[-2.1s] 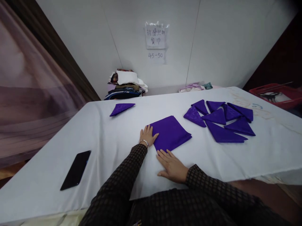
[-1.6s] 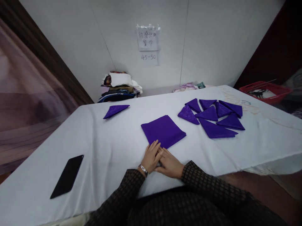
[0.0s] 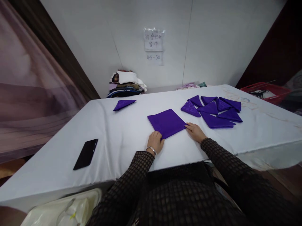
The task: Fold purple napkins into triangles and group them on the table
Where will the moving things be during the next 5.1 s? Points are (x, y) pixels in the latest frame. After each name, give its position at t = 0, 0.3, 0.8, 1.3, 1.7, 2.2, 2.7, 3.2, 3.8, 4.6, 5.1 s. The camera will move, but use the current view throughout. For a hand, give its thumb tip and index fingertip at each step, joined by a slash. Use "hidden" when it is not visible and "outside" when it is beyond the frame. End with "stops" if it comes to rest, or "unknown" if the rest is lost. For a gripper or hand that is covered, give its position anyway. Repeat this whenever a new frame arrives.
left hand: (163, 140)/(163, 138) (159, 141)/(159, 142) (160, 139)/(160, 140) (156, 140)/(158, 140) (152, 135)/(155, 133) (154, 122)/(152, 118) (154, 116)/(149, 113) (150, 109)/(148, 110) (146, 107)/(145, 111) (156, 123)/(153, 119) (161, 138)/(159, 133)
right hand: (187, 129)/(184, 126) (188, 131)/(184, 128) (187, 132)/(184, 129) (186, 132)/(183, 129) (183, 132)/(180, 127) (154, 148)/(151, 136) (154, 149)/(151, 136) (154, 148)/(151, 136) (154, 148)/(151, 136) (154, 149)/(151, 136) (162, 133)/(157, 124)

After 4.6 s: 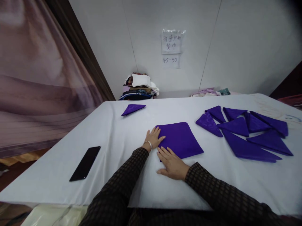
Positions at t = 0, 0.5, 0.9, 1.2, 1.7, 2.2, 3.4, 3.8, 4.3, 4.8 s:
purple cloth napkin: (178, 140) (177, 139) (175, 138) (167, 140) (166, 138) (157, 136) stops
left hand: (165, 137)/(162, 130) (168, 160)/(166, 152) (158, 152)/(159, 152) (142, 141)/(145, 136) (162, 157)/(165, 156) (151, 155)/(157, 147) (172, 154)/(172, 153) (173, 151)/(173, 152) (172, 149)/(173, 150) (173, 149)/(173, 149)
right hand: (157, 174)/(156, 153) (170, 153)/(164, 140) (187, 148)/(183, 143) (177, 158)/(172, 156) (194, 137)/(190, 132) (187, 145)/(181, 140) (175, 147)/(173, 150) (176, 145)/(175, 149) (176, 146)/(174, 150) (175, 148)/(174, 149)

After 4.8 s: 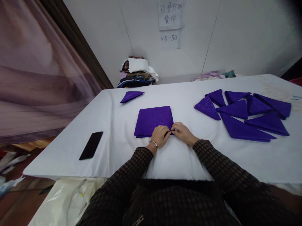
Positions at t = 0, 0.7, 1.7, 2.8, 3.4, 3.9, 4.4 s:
right hand: (172, 132)/(171, 132) (176, 129)/(171, 129) (173, 133)/(171, 135) (180, 131)/(176, 131) (175, 131)/(173, 133) stops

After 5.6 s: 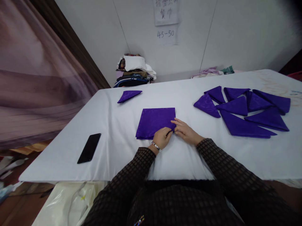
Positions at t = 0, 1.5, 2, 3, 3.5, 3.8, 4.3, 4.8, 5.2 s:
purple cloth napkin: (157, 123) (161, 132) (157, 132) (156, 131) (156, 130) (159, 129) stops
left hand: (171, 132)/(173, 132) (154, 143)/(153, 134) (150, 142)/(145, 132) (146, 142)/(142, 135) (152, 133)/(150, 128) (163, 131)/(158, 120) unknown
right hand: (176, 132)/(174, 133) (169, 130)/(174, 130) (158, 123)/(160, 123) (156, 121)/(158, 116) (157, 121)/(158, 115) (158, 120)/(158, 114) (172, 116)/(171, 112) (169, 116)/(167, 110) (163, 131)/(162, 121)

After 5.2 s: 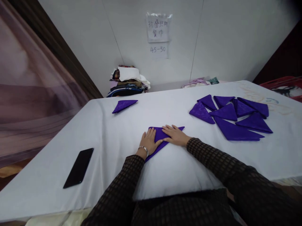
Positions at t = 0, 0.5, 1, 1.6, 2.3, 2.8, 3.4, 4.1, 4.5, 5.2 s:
purple cloth napkin: (159, 137) (159, 137) (159, 137) (161, 139) (168, 138) (168, 138) (168, 138) (167, 136) (171, 134) (171, 130)
left hand: (162, 140)/(156, 130) (163, 140)/(157, 130) (162, 139)/(156, 130) (150, 137)/(157, 133) (153, 142)/(159, 137) (161, 144)/(159, 137) (156, 142)/(158, 137) (154, 145)/(158, 137) (158, 142)/(159, 142) (157, 135)/(158, 131)
right hand: (163, 140)/(161, 130) (169, 136)/(168, 126) (163, 143)/(162, 132) (168, 138)/(164, 130) (175, 152)/(170, 143) (183, 202)/(169, 181) (182, 166)/(170, 162) (174, 154)/(169, 155) (179, 130)/(180, 133) (176, 120)/(174, 118)

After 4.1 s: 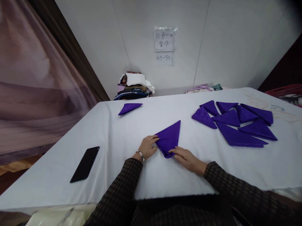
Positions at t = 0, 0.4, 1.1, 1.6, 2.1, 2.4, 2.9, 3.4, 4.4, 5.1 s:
purple cloth napkin: (169, 139) (173, 137) (173, 133) stops
left hand: (156, 147)/(160, 139) (161, 144)/(161, 144) (159, 137)/(160, 133) (159, 137)/(160, 134) (158, 136)/(159, 134) (158, 137)/(159, 134) (158, 137)/(159, 135) (158, 137)/(159, 135) (158, 139)/(160, 138) (181, 136)/(176, 128)
right hand: (175, 156)/(170, 156) (181, 133)/(181, 136) (178, 123)/(177, 122) (177, 124)/(177, 120) (177, 124)/(177, 121) (177, 125)/(177, 121) (175, 122)/(177, 124) (176, 122)/(177, 124) (177, 122)/(177, 124) (176, 123)/(178, 127)

